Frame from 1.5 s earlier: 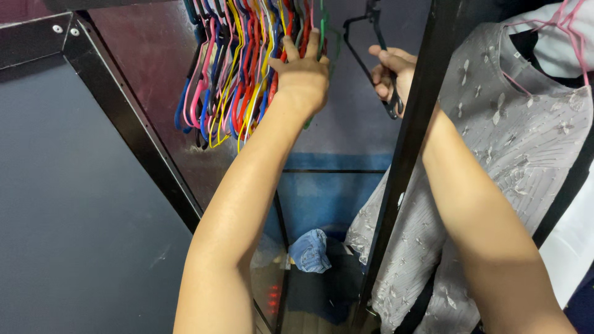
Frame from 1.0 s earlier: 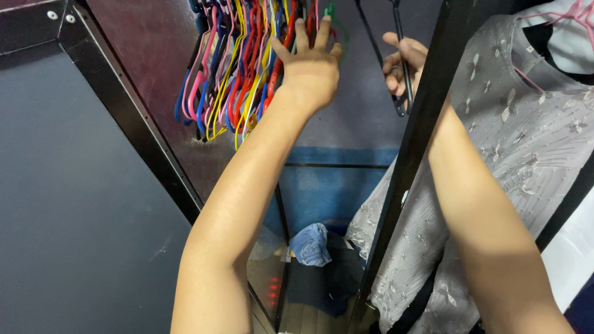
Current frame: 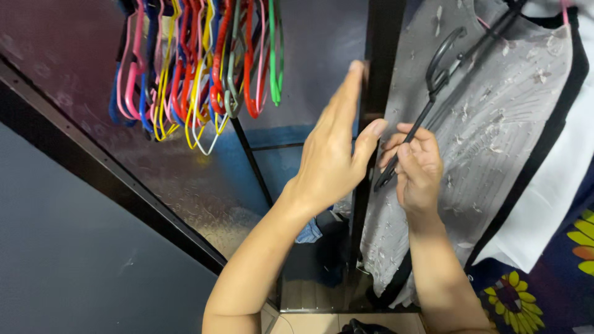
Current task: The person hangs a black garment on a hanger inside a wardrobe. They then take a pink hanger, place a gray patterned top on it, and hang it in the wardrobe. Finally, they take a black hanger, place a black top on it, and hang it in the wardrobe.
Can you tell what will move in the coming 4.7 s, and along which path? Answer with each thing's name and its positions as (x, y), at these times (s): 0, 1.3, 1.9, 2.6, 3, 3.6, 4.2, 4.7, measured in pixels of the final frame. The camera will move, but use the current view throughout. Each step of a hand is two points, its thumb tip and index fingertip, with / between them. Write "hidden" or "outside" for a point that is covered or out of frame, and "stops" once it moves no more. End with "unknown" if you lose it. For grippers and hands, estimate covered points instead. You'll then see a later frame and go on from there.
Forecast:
black plastic hanger: (441, 93) (406, 204) outside outside hidden hidden hidden hidden
left hand: (378, 121)/(354, 65) (336, 202)/(342, 196) (259, 333)/(275, 321) outside outside unknown
right hand: (403, 146)/(403, 126) (482, 175)/(440, 173) (304, 249)/(283, 247) outside outside unknown

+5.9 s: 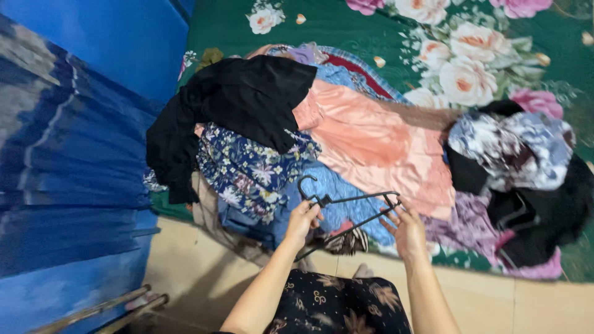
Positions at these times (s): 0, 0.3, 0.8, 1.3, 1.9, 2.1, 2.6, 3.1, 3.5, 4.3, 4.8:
black plastic hanger: (343, 215) (333, 194) (335, 199) (365, 180) (361, 205) stops
black long-sleeved zip top: (237, 100) (237, 100) (237, 100) (237, 100) (287, 145) (288, 142) (285, 138) (307, 170) (315, 175) (334, 196) (339, 186)
left hand: (317, 206)/(318, 210) (318, 189)/(320, 192) (329, 170)/(330, 169) (293, 149)/(284, 141) (362, 191)/(361, 188) (332, 176)/(328, 171) (277, 159)/(267, 158) (349, 213)/(353, 211) (280, 177)/(280, 165) (338, 188)/(340, 181) (293, 173)/(295, 166)
right hand: (399, 208)/(397, 196) (373, 188)/(373, 178) (355, 176)/(356, 168) (387, 158)/(394, 152) (364, 165)/(362, 160) (371, 165)/(369, 156) (344, 203)/(344, 200) (345, 184)/(348, 170) (348, 204)/(343, 203) (349, 173)/(354, 168) (403, 174)/(405, 165)

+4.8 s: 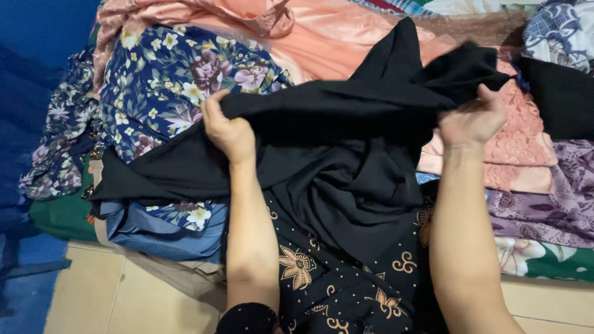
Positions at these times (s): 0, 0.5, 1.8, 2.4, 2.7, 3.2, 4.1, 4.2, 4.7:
black plastic hanger: (404, 95) (404, 95) (404, 95) (463, 74) outside (395, 54) (368, 58) (382, 68) (459, 69)
black long-sleeved zip top: (334, 148) (342, 169) (353, 173) (369, 172) (369, 156) (380, 143) (355, 141) (356, 141) (357, 149)
left hand: (231, 117)/(231, 96) (308, 123)/(295, 123) (374, 121)/(380, 116) (374, 96)/(369, 93) (343, 24)/(340, 19) (323, 113)/(322, 109) (308, 80)/(309, 58) (315, 81)/(316, 60) (360, 83)/(365, 68)
right hand: (470, 90)/(471, 74) (343, 144)/(336, 106) (411, 126)/(400, 118) (405, 147)/(392, 138) (442, 108)/(432, 96) (471, 94)/(475, 81) (418, 112)/(423, 104) (422, 108)/(427, 99) (414, 99)/(431, 88)

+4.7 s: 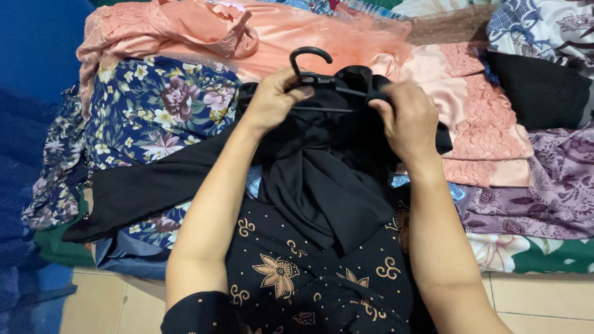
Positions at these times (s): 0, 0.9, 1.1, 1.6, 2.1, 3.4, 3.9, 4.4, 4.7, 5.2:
black plastic hanger: (320, 95) (392, 80) (376, 94) (371, 73) (244, 161) hidden hidden (206, 26) (170, 70) (180, 78)
black long-sleeved zip top: (320, 158) (328, 156) (320, 151) (328, 150) (324, 144) (316, 83) (407, 57) (290, 105) (278, 112) (288, 105)
left hand: (316, 94)/(318, 78) (263, 125)/(261, 116) (233, 85)/(246, 74) (285, 89)/(294, 77) (209, 128)/(219, 117) (273, 26)/outside outside (148, 45)/(142, 36) (156, 109)/(148, 112) (297, 111)/(294, 102)
right hand: (367, 105)/(382, 93) (429, 86)/(437, 91) (412, 97)/(420, 101) (400, 85)/(407, 83) (276, 193)/(280, 182) unknown

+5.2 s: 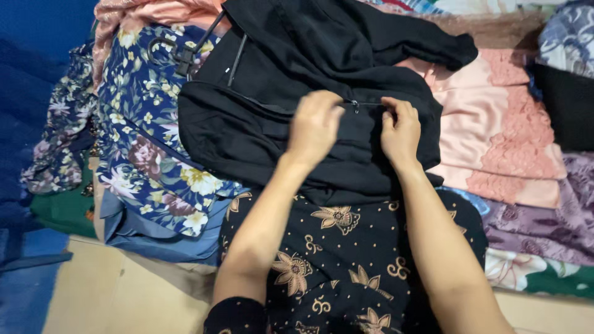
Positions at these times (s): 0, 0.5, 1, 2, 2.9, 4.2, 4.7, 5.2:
black plastic hanger: (209, 56) (209, 56) (209, 56) (209, 56) (226, 68) (414, 81) (498, 61) hidden
black long-sleeved zip top: (320, 97) (312, 95) (308, 98) (308, 99) (324, 112) (378, 151) (396, 136) (438, 124)
left hand: (335, 108)/(333, 98) (358, 119)/(354, 104) (366, 116)/(365, 101) (352, 111)/(346, 104) (222, 84)/(204, 86) (311, 111)/(313, 98) (272, 125)/(269, 118) (248, 94)/(246, 94)
right hand: (386, 112)/(383, 101) (374, 117)/(371, 95) (372, 116)/(371, 106) (382, 114)/(383, 110) (385, 122)/(386, 108) (464, 102)/(478, 89) (530, 112)/(540, 99) outside/(593, 120)

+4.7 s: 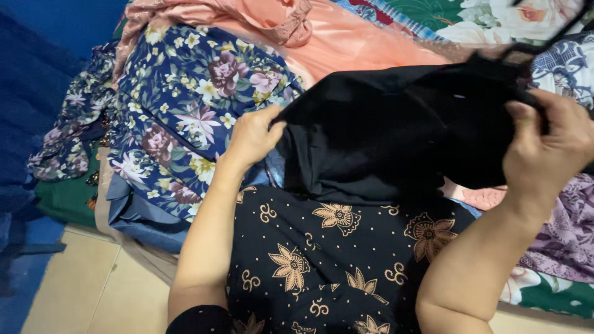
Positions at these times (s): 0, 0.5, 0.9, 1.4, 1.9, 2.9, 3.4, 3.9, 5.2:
black plastic hanger: (492, 70) hidden hidden hidden (518, 82) (237, 66) (202, 34) (169, 25) (545, 55)
black long-sleeved zip top: (399, 135) (437, 124) (471, 114) (471, 108) (403, 143) (334, 128) (339, 114) (318, 106) (409, 127)
left hand: (283, 121)/(281, 114) (268, 84)/(266, 84) (266, 116)/(262, 109) (355, 145)/(347, 125) (184, 102)/(173, 74) (212, 100)/(212, 93) (178, 87)/(176, 82) (161, 82)/(159, 78) (264, 93)/(267, 88)
right hand: (520, 116)/(528, 104) (582, 140)/(578, 132) (582, 145)/(579, 136) (592, 155)/(589, 144) (534, 129)/(542, 117) (451, 114)/(469, 83) (539, 137)/(542, 112) (576, 149)/outside (582, 135)/(576, 127)

